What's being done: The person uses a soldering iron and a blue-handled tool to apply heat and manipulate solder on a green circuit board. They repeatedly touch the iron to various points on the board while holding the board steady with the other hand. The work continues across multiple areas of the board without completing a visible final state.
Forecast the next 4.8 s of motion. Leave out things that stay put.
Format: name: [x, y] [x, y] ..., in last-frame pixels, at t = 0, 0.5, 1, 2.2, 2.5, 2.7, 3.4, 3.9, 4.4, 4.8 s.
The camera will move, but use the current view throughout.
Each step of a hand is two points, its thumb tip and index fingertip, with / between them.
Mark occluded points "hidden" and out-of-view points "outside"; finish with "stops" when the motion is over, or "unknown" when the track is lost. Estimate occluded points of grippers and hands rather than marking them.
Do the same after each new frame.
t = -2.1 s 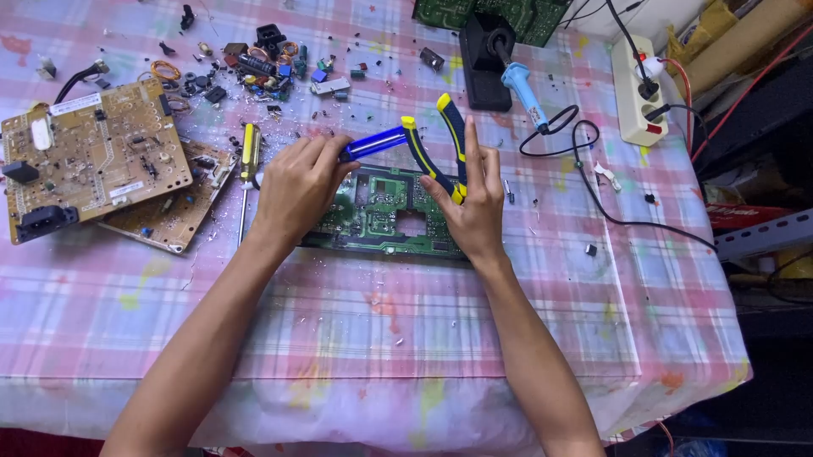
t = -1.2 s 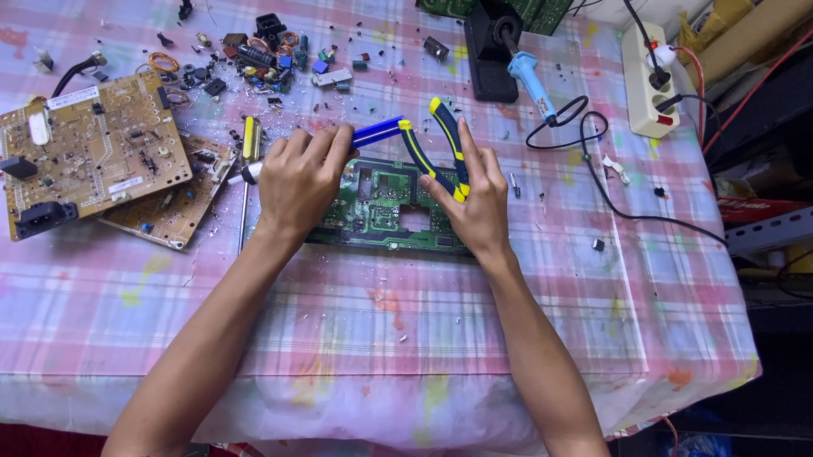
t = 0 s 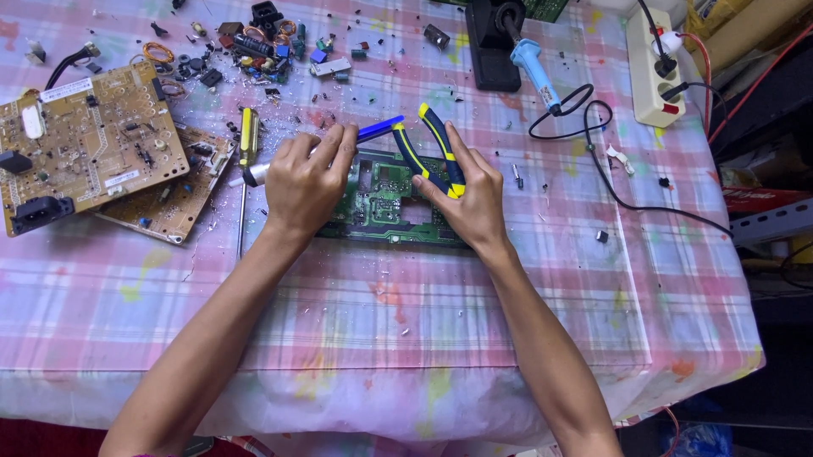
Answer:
blue desoldering pump: [328, 146] [332, 152] [335, 153] [343, 137] [311, 157] [321, 153] [326, 141] [316, 131] [287, 124] [293, 129]
yellow and navy cutting pliers: [438, 166] [434, 169] [427, 172] [484, 167] [496, 172] [502, 170] [497, 183] stops
light blue soldering iron: [528, 57] [528, 57] [528, 57] [528, 57] [528, 57] [528, 57] [528, 57] [544, 75] [497, 145] [486, 149]
green circuit board with cutouts: [393, 201] [393, 201] [393, 201] [393, 201] [393, 201] [404, 201] [395, 178] [379, 168] stops
left hand: [345, 139]/[352, 125] [347, 143]/[357, 129] [348, 145]/[356, 130] [359, 140]/[344, 110] [334, 167]/[327, 131] [336, 161]/[338, 141] [348, 144]/[343, 136] [335, 135]/[333, 129] [307, 119]/[304, 117] [314, 121]/[298, 110]
right hand: [418, 179]/[449, 125] [405, 184]/[436, 129] [399, 188]/[429, 134] [458, 173]/[495, 124] [478, 176]/[513, 134] [484, 173]/[519, 132] [502, 97]/[561, 85] [555, 87]/[562, 75] [524, 134]/[521, 137] [513, 135]/[508, 137]

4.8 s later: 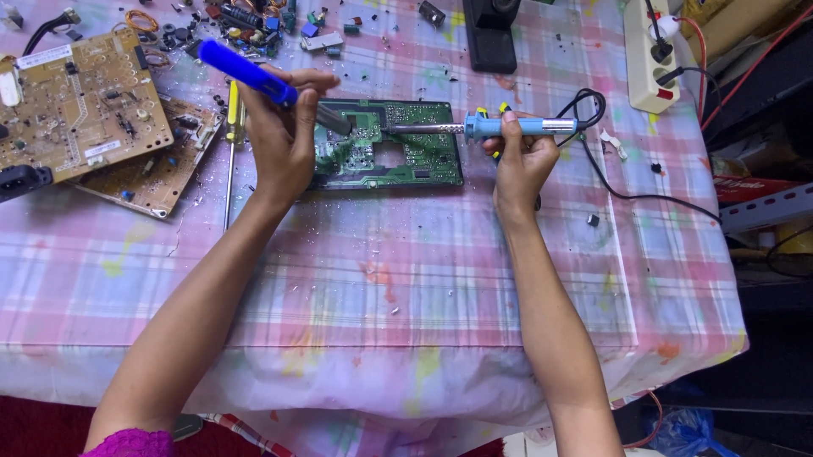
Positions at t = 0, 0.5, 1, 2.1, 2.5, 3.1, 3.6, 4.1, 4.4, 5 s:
blue desoldering pump: [286, 96] [302, 95] [306, 99] [295, 97] [298, 96] [304, 99] [301, 97] [284, 94] [298, 101] [295, 98]
light blue soldering iron: [483, 127] [484, 127] [476, 128] [476, 128] [469, 129] [463, 139] [428, 186] [458, 162] [459, 160] [462, 157]
left hand: [307, 89]/[291, 76] [326, 99]/[312, 80] [324, 102]/[317, 83] [317, 97]/[305, 80] [317, 97]/[308, 82] [326, 99]/[314, 81] [324, 100]/[316, 82] [307, 92]/[291, 76] [321, 101]/[308, 85] [318, 96]/[304, 83]
right hand: [509, 113]/[505, 115] [511, 114]/[507, 116] [503, 115]/[497, 119] [505, 113]/[500, 118] [499, 115]/[495, 119] [482, 131]/[487, 132] [436, 199]/[439, 194] [480, 164]/[480, 162] [483, 159]/[482, 155] [488, 155]/[486, 152]

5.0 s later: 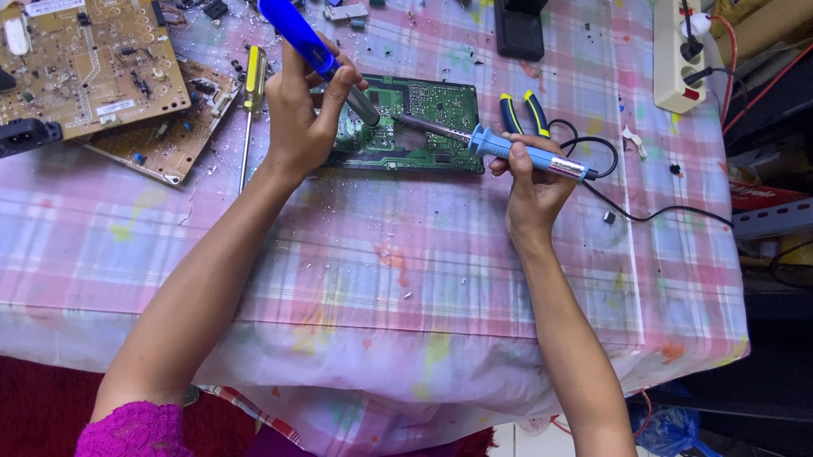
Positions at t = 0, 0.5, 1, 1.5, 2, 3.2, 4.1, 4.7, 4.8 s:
light blue soldering iron: [490, 142] [490, 142] [491, 142] [503, 139] [512, 157] [493, 142] [496, 138] [492, 144] [487, 146]
left hand: [351, 66]/[336, 51] [351, 65]/[336, 50] [350, 64]/[338, 50] [347, 68]/[336, 49] [348, 69]/[338, 50] [359, 81]/[350, 57] stops
right hand: [518, 142]/[514, 139] [515, 142]/[514, 138] [517, 141]/[514, 138] [534, 138]/[533, 139] [546, 146]/[541, 150] [522, 139]/[519, 137] [525, 124]/[518, 132] [519, 138]/[517, 144] [510, 147]/[512, 148]

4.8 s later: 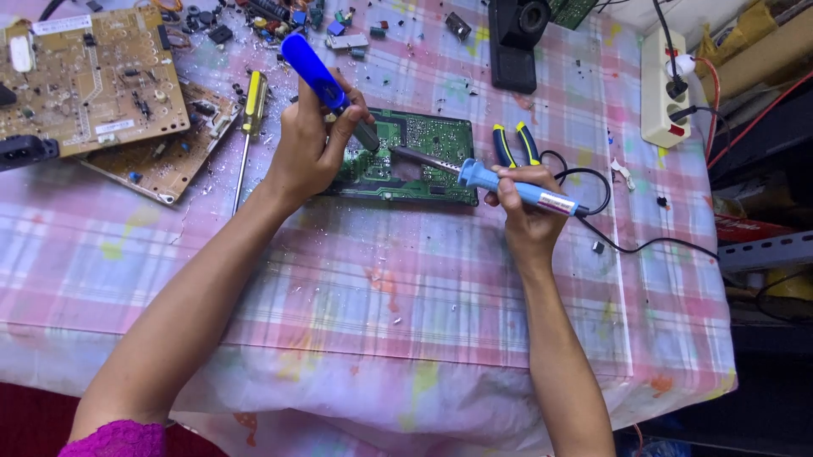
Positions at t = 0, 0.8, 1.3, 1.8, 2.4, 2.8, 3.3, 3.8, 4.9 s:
blue desoldering pump: [335, 99] [332, 99] [331, 99] [326, 93] [327, 93] [306, 93] [296, 95] [312, 100] [313, 91]
light blue soldering iron: [480, 176] [487, 174] [476, 167] [455, 98] [443, 84] [436, 91] [437, 86] [460, 103] [493, 155]
left hand: [358, 106]/[350, 87] [357, 106]/[347, 85] [355, 105]/[346, 84] [350, 97]/[341, 75] [350, 99]/[340, 78] [325, 93]/[318, 76] [317, 91]/[304, 75] [337, 105]/[329, 89] [336, 95]/[330, 82]
right hand: [502, 178]/[504, 179] [513, 171]/[511, 173] [499, 168]/[499, 166] [457, 70]/[467, 82] [437, 64]/[447, 70] [429, 78]/[439, 77] [431, 66]/[442, 74] [467, 77]/[472, 85] [520, 142]/[516, 153]

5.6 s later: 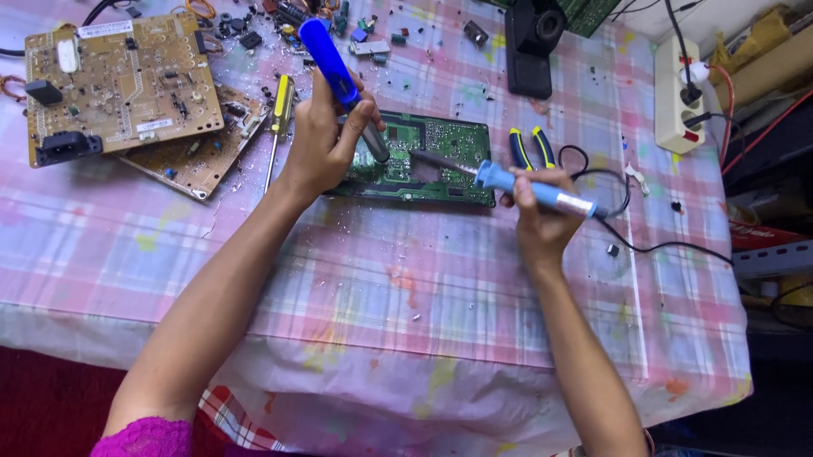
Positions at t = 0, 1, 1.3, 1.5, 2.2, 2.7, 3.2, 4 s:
light blue soldering iron: [498, 179] [462, 214] [477, 203] [481, 204] [486, 198] [496, 187] [490, 193] [475, 206]
right hand: [518, 178]/[524, 178] [466, 225]/[473, 224] [491, 212]/[494, 210] [495, 212]/[500, 211] [506, 204]/[510, 204] [519, 191]/[520, 191] [513, 197]/[512, 199] [485, 214]/[490, 213]

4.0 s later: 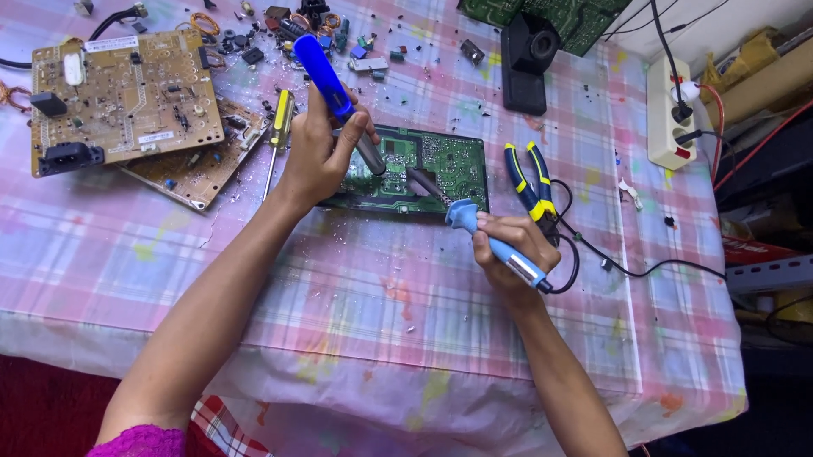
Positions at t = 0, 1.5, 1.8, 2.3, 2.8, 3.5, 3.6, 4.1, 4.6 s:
light blue soldering iron: [469, 220] [470, 221] [492, 200] [488, 206] [501, 192] stops
right hand: [479, 228]/[484, 227] [483, 227]/[487, 229] [516, 201]/[516, 206] [502, 210]/[504, 209] [525, 191]/[522, 187] [523, 194]/[520, 193] stops

